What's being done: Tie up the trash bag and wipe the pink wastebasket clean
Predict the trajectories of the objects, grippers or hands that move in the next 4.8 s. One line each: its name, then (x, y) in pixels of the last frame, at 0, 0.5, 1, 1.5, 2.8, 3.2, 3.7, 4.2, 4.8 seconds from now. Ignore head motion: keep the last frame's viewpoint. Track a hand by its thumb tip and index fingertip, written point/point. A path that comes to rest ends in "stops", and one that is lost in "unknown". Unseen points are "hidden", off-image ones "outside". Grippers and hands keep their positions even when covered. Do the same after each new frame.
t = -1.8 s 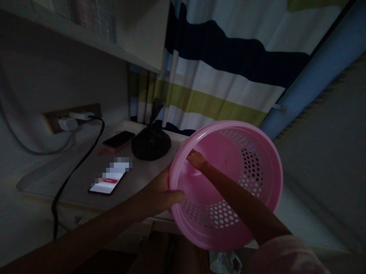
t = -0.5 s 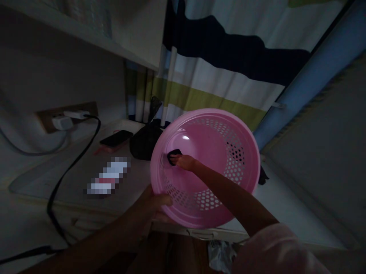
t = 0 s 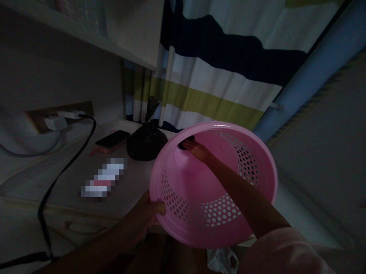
pink wastebasket: (213, 184) (210, 173) (206, 175) (209, 174) (207, 178) stops
black cleaning cloth: (186, 142) (179, 151) (189, 138) (179, 147) hidden (184, 141) (178, 153) (185, 142) (206, 148)
left hand: (167, 210)/(175, 184) (171, 202)/(176, 178) (169, 207)/(175, 185) (172, 207)/(178, 186) (169, 213)/(172, 196) (168, 215)/(169, 201) (172, 214)/(173, 195) (168, 217)/(170, 200) (167, 215)/(171, 202)
right hand: (189, 149)/(182, 146) (181, 158)/(175, 158) (190, 145)/(184, 140) (181, 154)/(174, 153) unknown

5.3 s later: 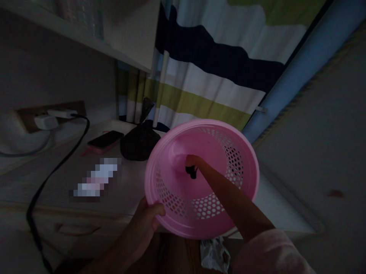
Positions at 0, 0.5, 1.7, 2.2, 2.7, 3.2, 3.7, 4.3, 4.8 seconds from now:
pink wastebasket: (202, 179) (204, 179) (206, 179) (201, 172) (193, 177) (193, 177) (192, 172) (189, 171) (195, 170)
black cleaning cloth: (192, 170) hidden (176, 154) (181, 165) (177, 158) (173, 154) (169, 151) (189, 143) (178, 165)
left hand: (167, 209)/(172, 192) (166, 208)/(172, 192) (167, 206)/(172, 190) (163, 200)/(169, 182) (155, 204)/(162, 184) (156, 204)/(161, 183) (158, 202)/(161, 184) (155, 200)/(156, 186) (163, 201)/(165, 185)

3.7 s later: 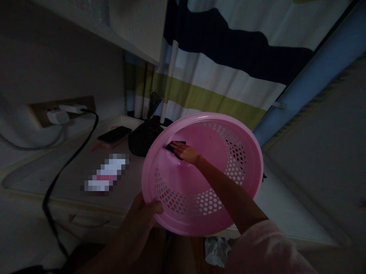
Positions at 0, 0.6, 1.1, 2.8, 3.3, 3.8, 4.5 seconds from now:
pink wastebasket: (202, 174) (199, 172) (206, 172) (207, 172) (202, 177) (212, 178) (210, 172)
black cleaning cloth: (176, 148) (198, 141) (185, 163) (174, 143) (200, 138) (191, 147) (178, 160)
left hand: (165, 205)/(169, 185) (163, 202)/(163, 186) (171, 203)/(173, 186) (175, 205)/(174, 190) (169, 207)/(165, 185) (177, 207)/(178, 191) (176, 203)/(174, 195)
right hand: (175, 152)/(171, 149) (192, 147)/(193, 147) (179, 164)/(178, 163) (177, 144)/(174, 145) (193, 140)/(194, 138) unknown

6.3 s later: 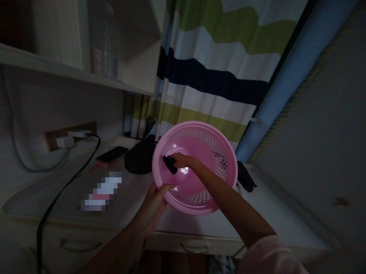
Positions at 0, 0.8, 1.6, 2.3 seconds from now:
black cleaning cloth: (176, 165) (221, 131) (201, 132) (196, 136)
left hand: (175, 185)/(172, 178) (184, 144)/(181, 147) (199, 128)/(206, 105) (190, 137)/(196, 128)

